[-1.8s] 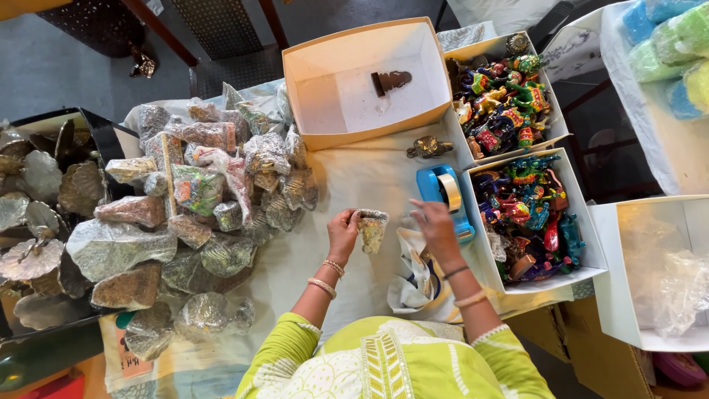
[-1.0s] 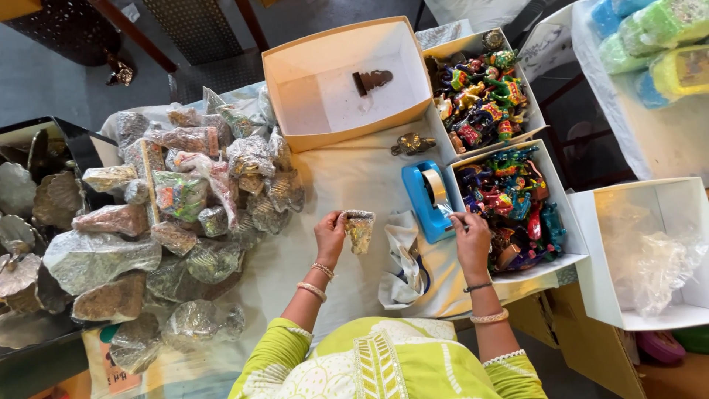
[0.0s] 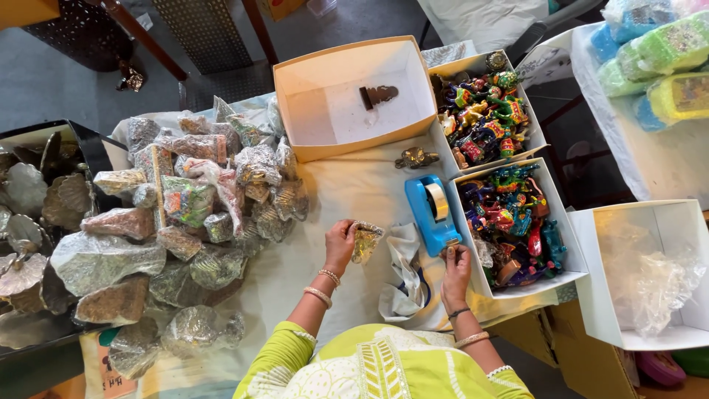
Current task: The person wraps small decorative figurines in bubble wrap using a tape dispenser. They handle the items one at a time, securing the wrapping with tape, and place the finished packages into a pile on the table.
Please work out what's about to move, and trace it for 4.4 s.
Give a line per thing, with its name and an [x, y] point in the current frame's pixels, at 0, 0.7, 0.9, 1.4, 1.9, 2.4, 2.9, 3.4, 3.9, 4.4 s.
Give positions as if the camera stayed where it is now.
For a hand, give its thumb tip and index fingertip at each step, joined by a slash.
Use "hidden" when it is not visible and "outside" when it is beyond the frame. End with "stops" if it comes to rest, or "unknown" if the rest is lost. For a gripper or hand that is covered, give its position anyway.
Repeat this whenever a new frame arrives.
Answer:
bubble-wrapped figurine with orange base: [366, 242] [365, 239] [365, 241] [362, 243] [362, 247] [361, 255] [362, 254] [359, 249] stops
strip of clear tape: [451, 242] [405, 250] [372, 231] [360, 228] hidden hidden hidden hidden hidden hidden
left hand: [355, 224]/[355, 222] [358, 225]/[356, 224] [359, 226]/[357, 224] [359, 228]/[358, 224] [359, 233]/[358, 227] [357, 238]/[358, 233] [360, 236]/[360, 235] [355, 232]/[356, 232] stops
right hand: [451, 248]/[451, 248] [405, 254]/[407, 255] [376, 231]/[378, 231] [360, 224]/[364, 223] [358, 228]/[362, 225] [358, 233]/[363, 230] [361, 235]/[362, 231] [359, 236]/[361, 231] [362, 236]/[362, 223] [361, 234]/[362, 229]

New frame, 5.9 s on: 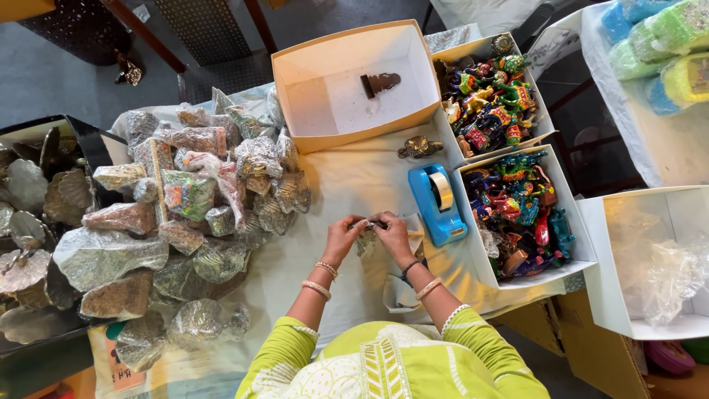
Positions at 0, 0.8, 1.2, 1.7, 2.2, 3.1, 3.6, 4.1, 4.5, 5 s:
strip of clear tape: hidden hidden hidden hidden hidden [459, 226] [456, 235] [409, 249] [367, 224] [364, 224]
right hand: [372, 225]/[370, 220] [372, 224]/[369, 217] [377, 225]/[373, 219] [376, 222]/[371, 213] [444, 219]/[450, 209] [460, 230]/[466, 225] [459, 237]/[458, 237] [409, 254]/[413, 253] [370, 222]/[371, 222] [366, 221]/[375, 215]

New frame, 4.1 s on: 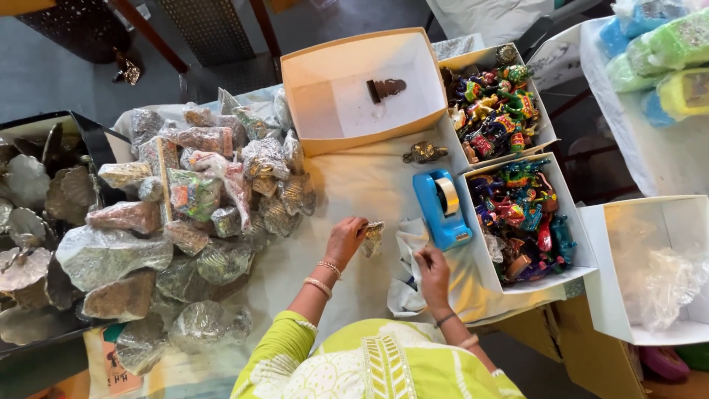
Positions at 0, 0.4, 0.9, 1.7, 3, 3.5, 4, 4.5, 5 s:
bubble-wrapped figurine with orange base: [372, 236] [371, 237] [370, 238] [374, 240] [376, 237] [377, 226] [362, 229] [271, 227] [144, 223]
strip of clear tape: [415, 250] [373, 225] [371, 225] hidden hidden hidden hidden hidden hidden
left hand: [366, 228]/[365, 223] [365, 230]/[365, 225] [365, 230]/[365, 224] [369, 232]/[370, 226] [363, 230]/[365, 236] [357, 233]/[372, 245] [355, 243]/[356, 235] [272, 243]/[270, 235] [173, 232]/[164, 228]
right hand: [416, 255]/[419, 254] [377, 223]/[378, 223] [374, 222]/[383, 216] [379, 228]/[380, 227] [398, 232]/[390, 215] [384, 231]/[379, 228] [380, 224]/[370, 221] [379, 255]/[374, 235] [377, 256]/[374, 237]

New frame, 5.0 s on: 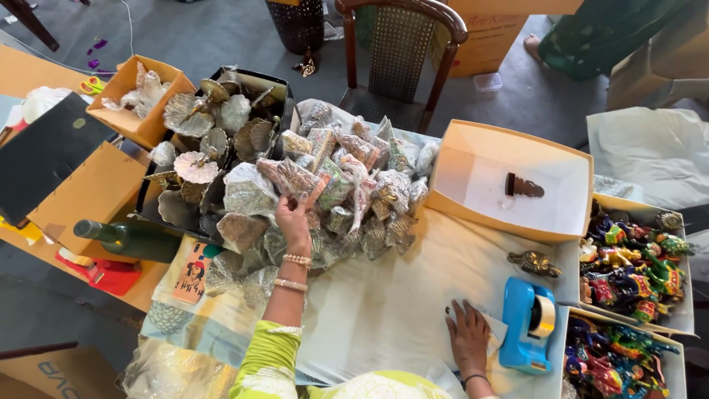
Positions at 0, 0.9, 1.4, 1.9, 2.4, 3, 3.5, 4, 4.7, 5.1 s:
bubble-wrapped figurine with orange base: [294, 180] [286, 174] [309, 167] stops
dark brown figurine: [523, 187] [523, 187] [523, 187] [523, 187] [523, 187] [523, 187] [536, 172] [481, 278] [484, 262] [484, 262]
small clear plastic scrap: [505, 205] [505, 205] [505, 205] [505, 205] [505, 205] [505, 205] [505, 205] [505, 205] [507, 209] [532, 197]
left hand: [306, 197]/[302, 191] [297, 186]/[288, 183] [324, 203]/[292, 190] [402, 304]/[408, 282] [405, 305]/[410, 282] [401, 307]/[406, 286] [401, 306]/[405, 286] [401, 304]/[406, 284] stops
right hand: [448, 320]/[454, 301] [448, 320]/[453, 302] [451, 315]/[457, 297] [474, 315]/[486, 300] [527, 243]/[527, 241] [521, 203]/[530, 179] [534, 181]/[540, 173] [490, 278]/[486, 271] [506, 223]/[506, 212] [530, 196]/[534, 196]

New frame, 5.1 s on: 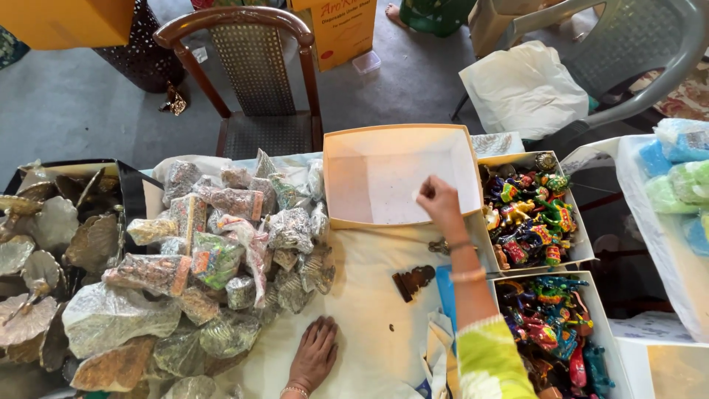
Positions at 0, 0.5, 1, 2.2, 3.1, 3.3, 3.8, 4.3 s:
small clear plastic scrap: [420, 196] [356, 335] [322, 388] hidden hidden hidden hidden hidden
left hand: [334, 346]/[334, 324] [352, 348]/[349, 330] [327, 387]/[322, 382] outside outside outside outside outside
right hand: [418, 195]/[422, 194] [367, 327]/[372, 320] outside/[361, 382] [407, 387]/[405, 382] [397, 380]/[395, 371] [396, 382]/[394, 372] outside outside

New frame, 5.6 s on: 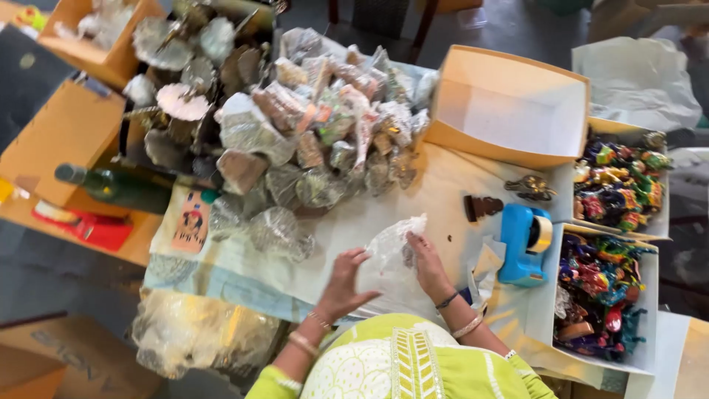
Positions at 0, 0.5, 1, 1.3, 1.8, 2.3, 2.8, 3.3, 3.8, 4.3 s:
clear bubble wrap sheet: [392, 246] [434, 265] [419, 228] [420, 228] [437, 231] [439, 227] stops
left hand: [378, 288]/[368, 255] [401, 240]/[402, 236] [386, 224]/[394, 212] [379, 229]/[387, 210] [416, 240]/[434, 230] [416, 255]/[417, 214] [423, 251]/[424, 217] stops
right hand: [410, 235]/[405, 233] [475, 254]/[469, 254] [448, 212]/[454, 207] [440, 243]/[448, 207] [460, 229]/[474, 210] [487, 219]/[488, 213] [464, 233]/[469, 224] [455, 226]/[469, 220] [471, 222]/[468, 222] [472, 203]/[478, 198]

